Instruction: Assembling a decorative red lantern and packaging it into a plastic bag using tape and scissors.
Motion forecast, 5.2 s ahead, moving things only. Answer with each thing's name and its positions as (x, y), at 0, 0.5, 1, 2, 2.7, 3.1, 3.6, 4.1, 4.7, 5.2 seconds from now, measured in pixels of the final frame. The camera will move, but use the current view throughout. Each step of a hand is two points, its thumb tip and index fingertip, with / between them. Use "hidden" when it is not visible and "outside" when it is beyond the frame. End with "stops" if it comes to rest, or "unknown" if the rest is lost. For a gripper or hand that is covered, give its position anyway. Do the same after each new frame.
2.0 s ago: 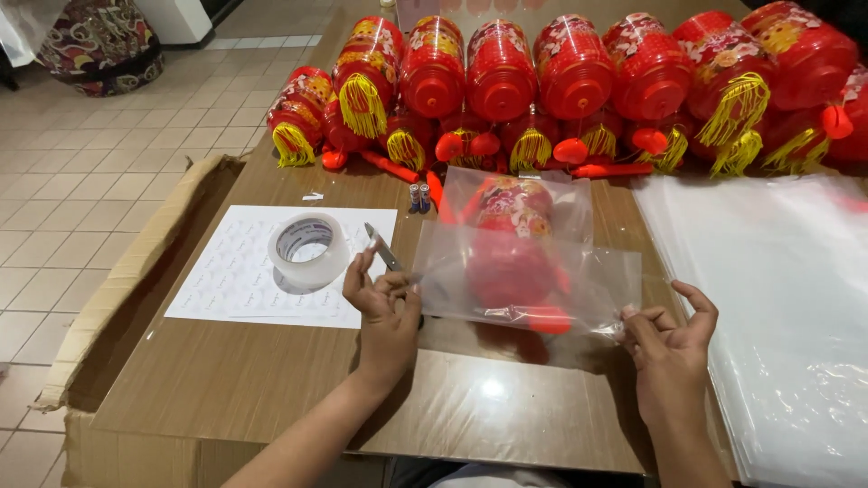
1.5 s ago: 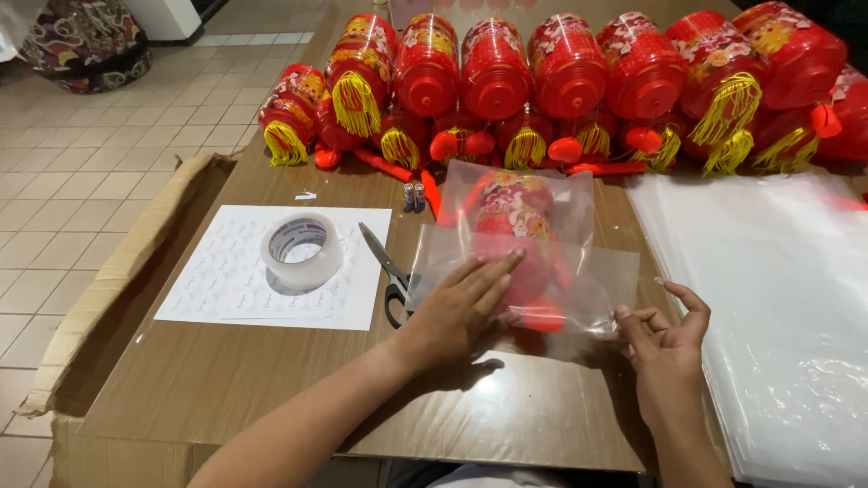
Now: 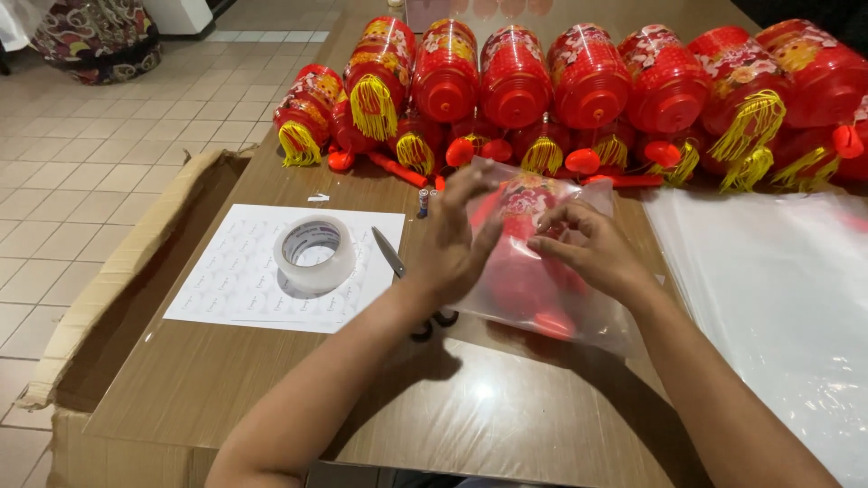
red lantern in clear plastic bag: (526, 255) (530, 291) (526, 292) (521, 310) (516, 318) (516, 318) (516, 318) (516, 318) (519, 324) (521, 322)
small white paper label: hidden hidden hidden hidden hidden (537, 193) (569, 210) (527, 318) (524, 313) (531, 310)
left hand: (502, 227)/(490, 177) (549, 242)/(542, 177) (542, 249)/(535, 176) (482, 304)/(473, 230) (433, 288)/(427, 240) (445, 309)/(447, 262) (417, 296)/(421, 251) (434, 327)/(444, 264) (494, 377)/(509, 288) (502, 378)/(521, 290)
right hand: (531, 252)/(536, 237) (548, 285)/(550, 277) (537, 276)/(547, 266) (609, 310)/(591, 286) (548, 198)/(555, 184) (545, 201)/(549, 193) (584, 210)/(570, 199) (534, 309)/(525, 290) (551, 311)/(545, 259) (566, 304)/(557, 299)

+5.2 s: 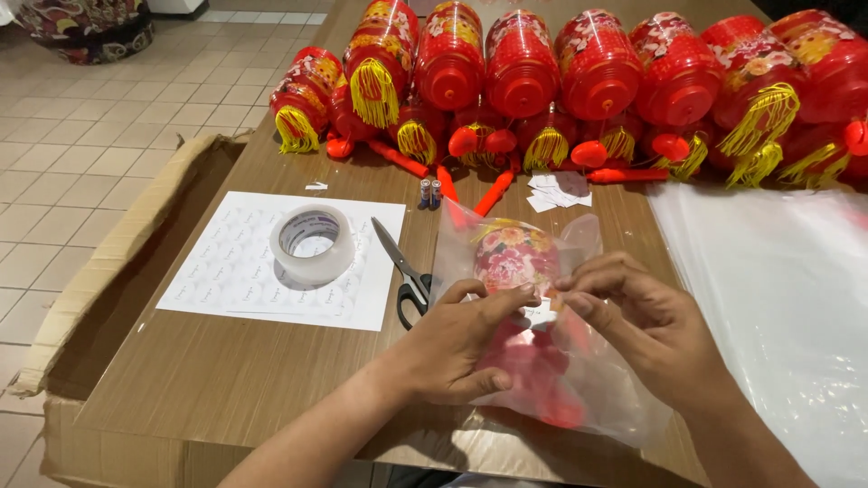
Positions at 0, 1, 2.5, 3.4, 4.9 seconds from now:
left hand: (509, 384)/(530, 292) (494, 378)/(503, 294) (494, 379)/(504, 294) (497, 385)/(508, 298) (457, 350)/(440, 310)
right hand: (577, 308)/(568, 302) (545, 319)/(552, 315) (542, 319)/(548, 310) (537, 322)/(539, 308) (663, 392)/(624, 372)

